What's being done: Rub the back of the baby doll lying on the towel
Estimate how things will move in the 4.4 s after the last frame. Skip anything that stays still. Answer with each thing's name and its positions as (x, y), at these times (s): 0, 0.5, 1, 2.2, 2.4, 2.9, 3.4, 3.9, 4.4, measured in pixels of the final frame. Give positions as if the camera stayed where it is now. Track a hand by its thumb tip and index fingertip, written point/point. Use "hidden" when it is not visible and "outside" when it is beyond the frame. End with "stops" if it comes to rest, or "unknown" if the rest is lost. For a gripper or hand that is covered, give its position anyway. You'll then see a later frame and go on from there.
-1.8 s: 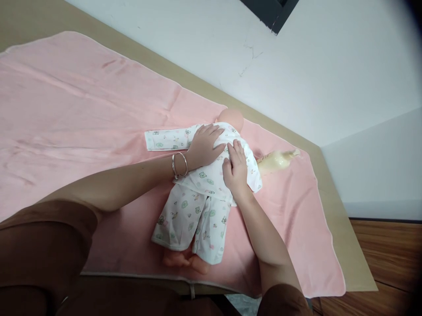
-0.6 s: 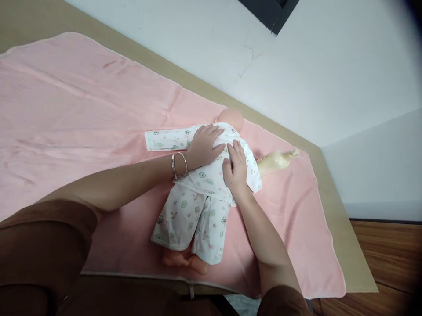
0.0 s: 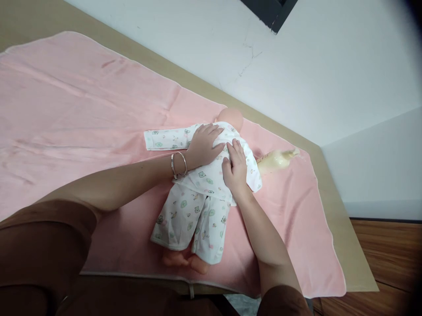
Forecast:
baby doll in white patterned pajamas: (209, 174) (209, 174) (210, 173) (208, 173) (210, 174) (212, 169) (217, 162) (212, 163) (213, 162)
left hand: (221, 143)/(224, 131) (220, 143)/(224, 130) (224, 147)/(221, 126) (223, 145)/(223, 130) (223, 145)/(223, 130) (223, 144)/(224, 130) (214, 151)/(210, 133) (205, 160)/(205, 144) (200, 161)/(198, 148)
right hand: (226, 159)/(225, 142) (225, 158)/(226, 141) (231, 150)/(238, 137) (232, 151)/(237, 138) (232, 151)/(236, 138) (234, 151)/(238, 139) (235, 178)/(239, 164) (235, 174)/(240, 163) (236, 180)/(232, 172)

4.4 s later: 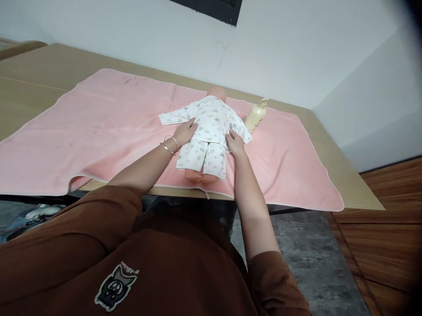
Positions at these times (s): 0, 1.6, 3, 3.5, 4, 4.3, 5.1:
baby doll in white patterned pajamas: (210, 131) (210, 131) (208, 139) (205, 143) stops
left hand: (198, 123)/(196, 118) (195, 126)/(196, 123) (228, 104)/(229, 97) (251, 100)/(253, 104) (230, 111)/(234, 116) (206, 96)/(220, 93) unknown
right hand: (227, 133)/(224, 131) (227, 136)/(224, 133) (246, 128)/(242, 125) (257, 100)/(257, 96) (240, 98)/(239, 92) (201, 112)/(202, 98) (204, 107)/(199, 88)

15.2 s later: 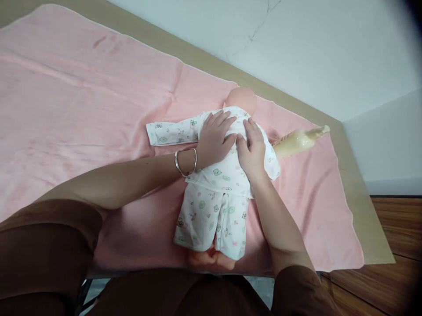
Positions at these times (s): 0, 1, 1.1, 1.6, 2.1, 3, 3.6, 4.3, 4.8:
baby doll in white patterned pajamas: (223, 169) (223, 168) (223, 168) (224, 167) (224, 167) (224, 165) (226, 164) (226, 161) (227, 160)
left hand: (236, 132)/(237, 119) (235, 133)/(241, 123) (235, 133)/(242, 128) (237, 133)/(238, 120) (235, 133)/(236, 116) stops
right hand: (239, 136)/(240, 120) (242, 134)/(237, 122) (245, 134)/(237, 125) stops

